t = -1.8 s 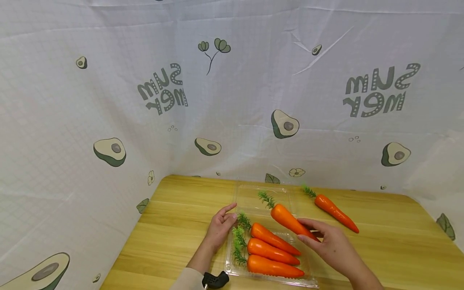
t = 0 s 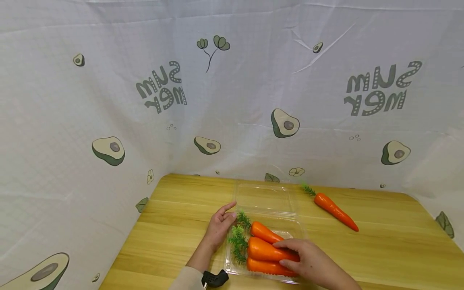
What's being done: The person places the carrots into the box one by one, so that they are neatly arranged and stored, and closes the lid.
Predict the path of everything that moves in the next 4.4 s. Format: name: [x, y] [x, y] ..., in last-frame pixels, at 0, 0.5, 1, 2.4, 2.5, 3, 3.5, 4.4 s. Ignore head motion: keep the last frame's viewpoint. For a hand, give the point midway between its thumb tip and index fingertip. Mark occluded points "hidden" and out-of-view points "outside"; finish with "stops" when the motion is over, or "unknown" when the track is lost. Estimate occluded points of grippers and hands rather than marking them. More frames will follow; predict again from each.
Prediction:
right hand: [284, 260] [287, 257] [300, 239] [331, 210] [333, 210] [345, 207] [347, 214] [342, 215]

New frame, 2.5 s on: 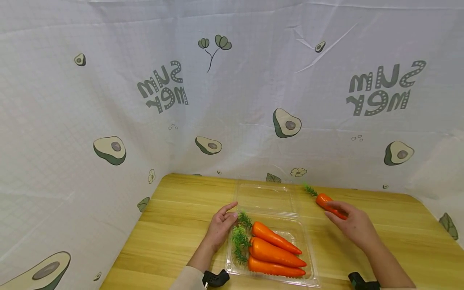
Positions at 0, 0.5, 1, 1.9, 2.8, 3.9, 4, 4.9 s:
orange carrot with green top: [331, 206] [332, 207] [332, 208] [328, 207] [308, 209] [289, 222] [286, 223] [270, 237]
right hand: [335, 210] [347, 208] [349, 215] [344, 216] [325, 220] [306, 233] [303, 235] [282, 247]

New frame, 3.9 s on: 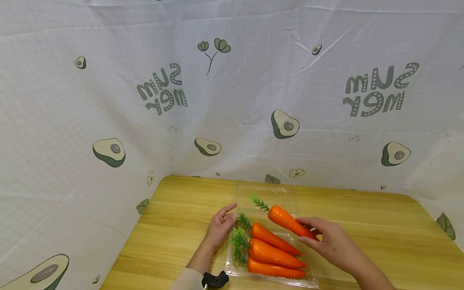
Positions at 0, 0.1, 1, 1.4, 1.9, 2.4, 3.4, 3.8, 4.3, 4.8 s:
orange carrot with green top: [289, 222] [285, 223] [269, 238] [268, 237] [269, 237] stops
right hand: [305, 233] [302, 235] [282, 247] [279, 245] [282, 244] [293, 234] [310, 217] stops

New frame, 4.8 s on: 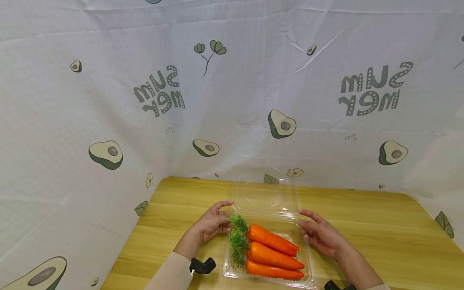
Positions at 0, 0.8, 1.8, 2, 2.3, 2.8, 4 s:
orange carrot with green top: [270, 257] [270, 255] [267, 235] [267, 232] stops
orange carrot with green top: [270, 239] [269, 238] [267, 221] [266, 218] stops
clear plastic clamshell box: [268, 241] [268, 237] [266, 220] [265, 218] [265, 217] [265, 218] [265, 221]
left hand: [241, 212] [240, 210] [239, 199] [239, 197] stops
right hand: [309, 219] [309, 216] [304, 201] [304, 200] [303, 198] [302, 200] [310, 203]

